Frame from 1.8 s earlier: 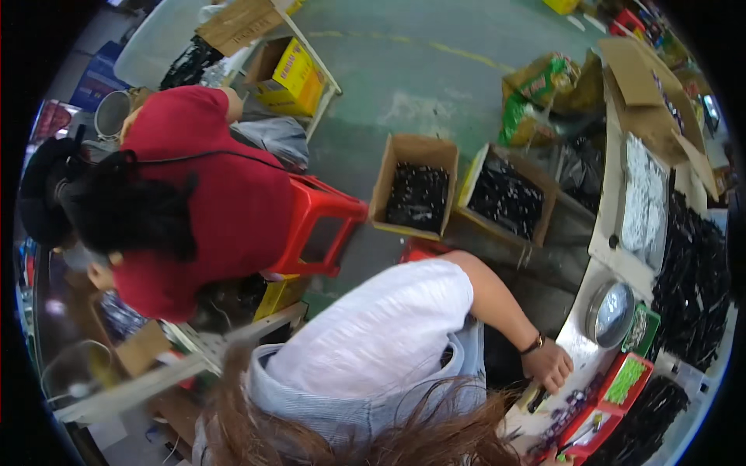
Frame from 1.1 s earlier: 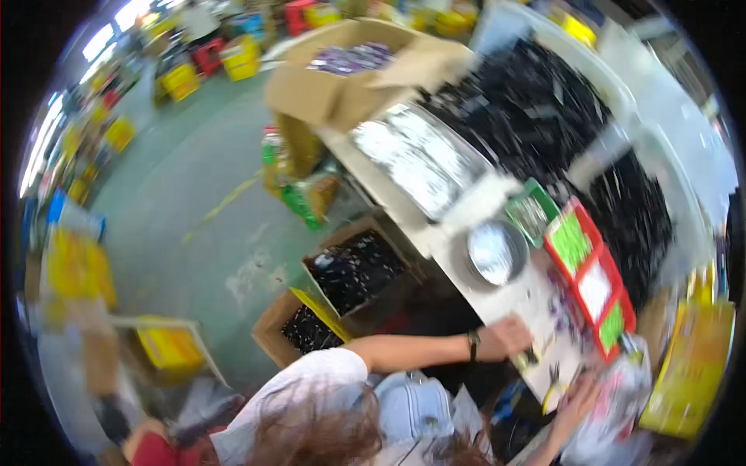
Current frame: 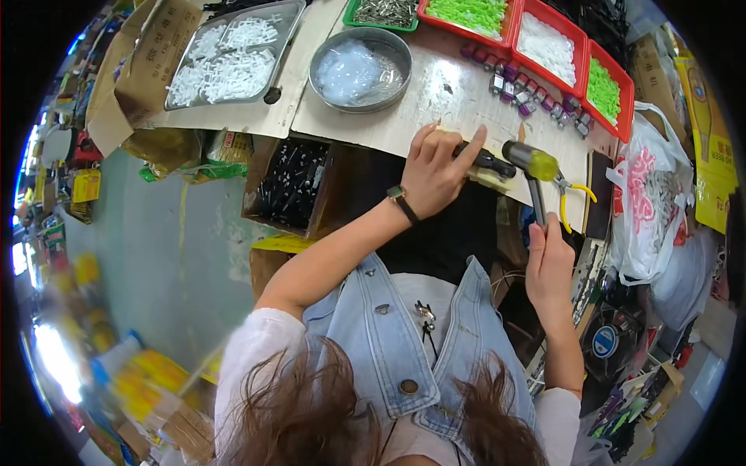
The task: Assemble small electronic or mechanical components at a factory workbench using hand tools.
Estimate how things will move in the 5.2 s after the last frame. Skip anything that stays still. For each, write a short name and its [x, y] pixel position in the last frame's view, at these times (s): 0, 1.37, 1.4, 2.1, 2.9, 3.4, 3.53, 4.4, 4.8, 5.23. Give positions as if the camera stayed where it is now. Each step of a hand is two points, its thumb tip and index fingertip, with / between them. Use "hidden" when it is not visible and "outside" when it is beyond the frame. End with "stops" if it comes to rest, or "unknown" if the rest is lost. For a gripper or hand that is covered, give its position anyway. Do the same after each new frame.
small mallet with yellow head and black handle: [536, 193] [575, 79] stops
yellow-handled pliers: [568, 191] [563, 182] [560, 180] [560, 300] [459, 142] [424, 144] [417, 132] [544, 157] [554, 152] [553, 158]
assembled black plastic gearbox: [486, 161] [381, 131] [382, 134] [391, 131] [414, 144] [376, 160] [363, 149] hidden hidden hidden
black plastic gearbox housing: hidden hidden hidden hidden hidden hidden hidden hidden outside [459, 104]
left hand: [463, 165]/[481, 135] [370, 98]/[398, 116] [350, 110]/[380, 122] [368, 97]/[389, 114] [431, 146]/[429, 132] [392, 149]/[389, 139] [377, 137]/[385, 135] outside outside [417, 48]/[401, 54]
right hand: [522, 224]/[533, 226] [566, 190]/[571, 186] [564, 183]/[565, 178] [568, 306]/[571, 293] [462, 160]/[455, 138] [431, 150]/[432, 142] [430, 141]/[429, 135] [537, 169]/[548, 159] [555, 153]/[563, 137] [532, 118]/[537, 107]

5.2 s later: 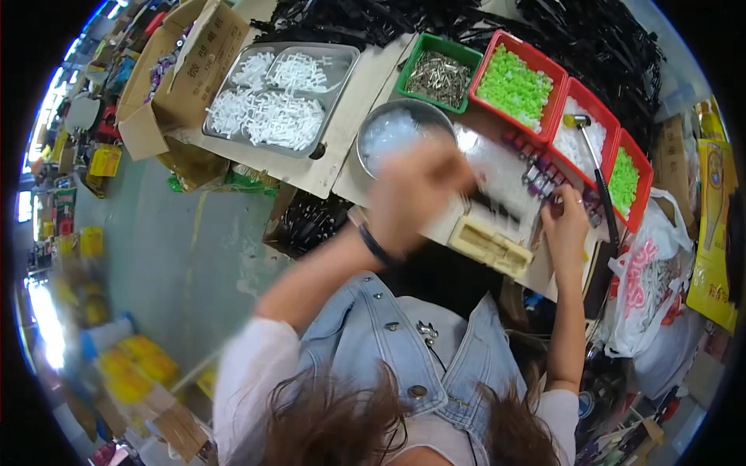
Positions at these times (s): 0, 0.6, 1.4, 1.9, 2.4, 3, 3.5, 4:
black plastic gearbox housing: [490, 204] [497, 244] [489, 245] stops
small motor with purple cap: [555, 206] [549, 206] [539, 210] [540, 216] [466, 233] [464, 239] [470, 233] [470, 233]
left hand: [464, 150]/[448, 151] [485, 221]/[479, 215] [448, 95]/[445, 88] [445, 88]/[448, 83] [435, 70]/[438, 67] [481, 197]/[478, 203] [460, 193]/[466, 200] [441, 75]/[442, 74]
right hand: [550, 204]/[557, 195] [540, 213]/[549, 200] [542, 211]/[545, 212] [538, 226]/[545, 215] [471, 242]/[474, 233] [458, 248]/[469, 237] [539, 125]/[543, 123] [537, 116]/[541, 113]

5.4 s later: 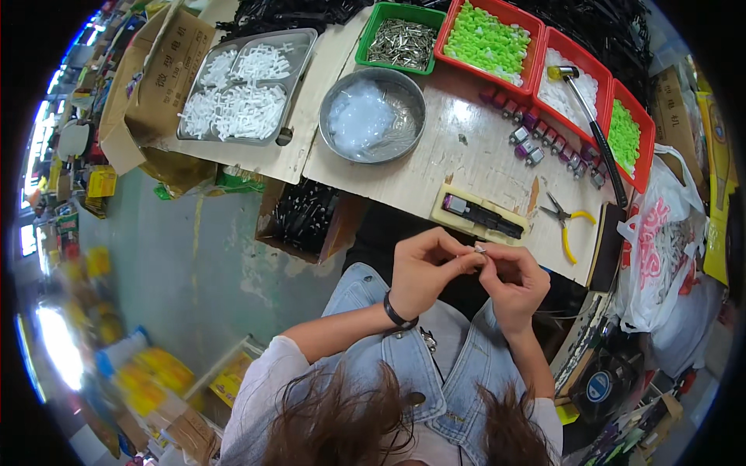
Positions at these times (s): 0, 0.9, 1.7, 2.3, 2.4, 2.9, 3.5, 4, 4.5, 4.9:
small white plastic gear: [479, 248] [475, 217] [471, 211] [471, 211] [471, 211] [471, 211] [471, 211] hidden hidden hidden
small white plastic gear: hidden hidden hidden [489, 234] [482, 237] [474, 281] [479, 214] [480, 214] [481, 214] hidden
left hand: [476, 257]/[466, 254] [466, 242]/[466, 234] [455, 232]/[465, 224] [484, 247]/[486, 242] [479, 251]/[481, 246] [464, 274]/[476, 266] [441, 223]/[449, 201] [462, 237]/[472, 229] [453, 244]/[468, 237] [514, 246]/[514, 237]
right hand: [482, 262]/[487, 247] [489, 222]/[491, 214] [573, 111]/[576, 107] [500, 238]/[499, 223] [495, 244]/[495, 229] [477, 291]/[484, 279] [486, 229]/[489, 219] [507, 226]/[504, 212] [623, 161]/[623, 156] [609, 163]/[610, 156]

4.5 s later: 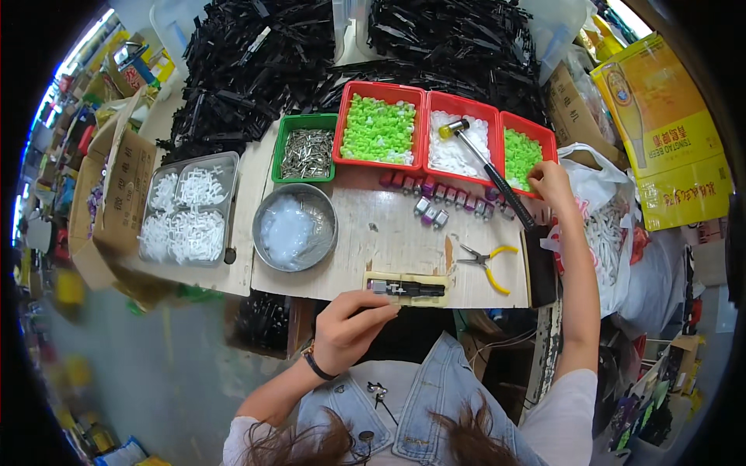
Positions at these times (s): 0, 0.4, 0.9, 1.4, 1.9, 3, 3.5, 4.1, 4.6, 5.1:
small green plastic gear: hidden [504, 188] [423, 297] [405, 312] [420, 321] [412, 286] [408, 286] stops
left hand: [383, 318]/[391, 309] [433, 304]/[432, 297] [420, 312]/[422, 304] [395, 314]/[404, 302] [423, 330]/[426, 306] [399, 319]/[407, 288] [384, 322]/[396, 290] [204, 187]/[204, 182] [194, 148]/[198, 148] [163, 178]/[174, 159]
right hand: [532, 179]/[531, 175] [509, 195]/[509, 188] [434, 301]/[436, 288] [417, 313]/[421, 302] [431, 322]/[431, 312] [427, 288]/[426, 280] [412, 297]/[412, 285] [441, 392]/[437, 391] [428, 378]/[424, 380] [468, 359]/[473, 359]

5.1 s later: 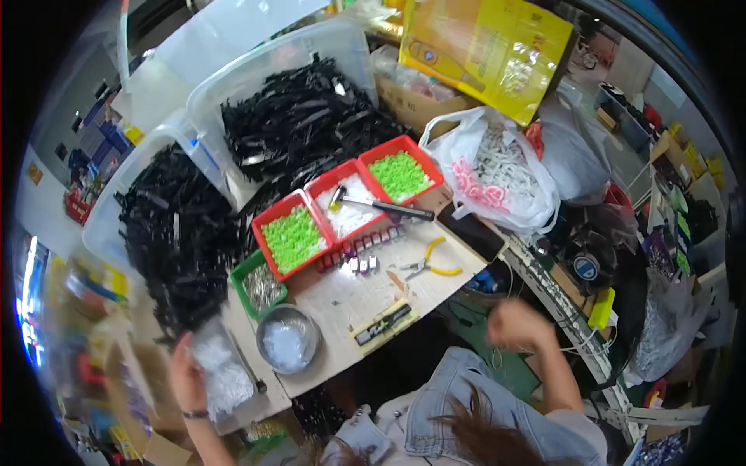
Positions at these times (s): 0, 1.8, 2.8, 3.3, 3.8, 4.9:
white plastic lever: hidden [371, 336] [404, 311] [410, 306] [411, 307] hidden
black plastic gearbox cover: hidden hidden hidden hidden [351, 142] [392, 316]
left hand: [188, 351]/[187, 335] [357, 355]/[352, 349] [396, 325]/[382, 320] [401, 325]/[396, 314] [402, 333]/[397, 316] [382, 349]/[368, 344]
right hand: [492, 334]/[497, 331] [390, 325]/[382, 321] [428, 291]/[425, 290] [423, 301]/[424, 293] [363, 152]/[364, 150] [406, 317]/[399, 303]

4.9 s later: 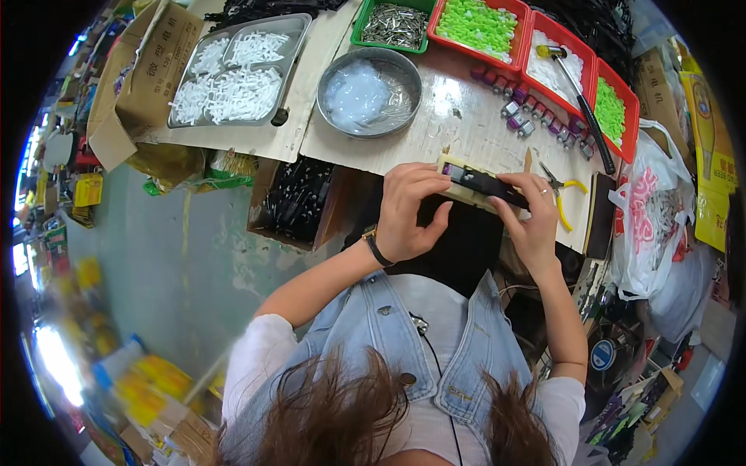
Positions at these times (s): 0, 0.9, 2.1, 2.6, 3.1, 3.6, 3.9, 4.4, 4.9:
small mallet with yellow head and black handle: [582, 101] [614, 155] [569, 146] [582, 102] stops
yellow-handled pliers: [558, 188] [558, 188] [558, 188] [559, 186] [569, 182] [454, 180] [428, 197] [579, 191] [574, 201]
black plastic gearbox housing: [478, 185] [491, 192] [485, 190] [510, 174] [436, 192] [390, 199] [356, 259] hidden hidden
black plastic gearbox cover: [490, 185] [494, 192] [489, 188] [511, 173] [435, 194] [395, 195] [363, 254] hidden hidden
left hand: [443, 201]/[445, 184] [459, 185]/[481, 164] [477, 209]/[486, 170] [514, 176]/[515, 168] [431, 184]/[438, 186] [412, 185]/[409, 166] [374, 209]/[397, 220] [290, 99]/[286, 86] outside
right hand: [494, 200]/[505, 182] [595, 189]/[591, 179] [567, 165]/[573, 166] [563, 187]/[575, 157] [549, 180]/[548, 174] [462, 187]/[466, 179] [423, 201]/[427, 192] [562, 189]/[572, 188] [564, 205]/[576, 192]

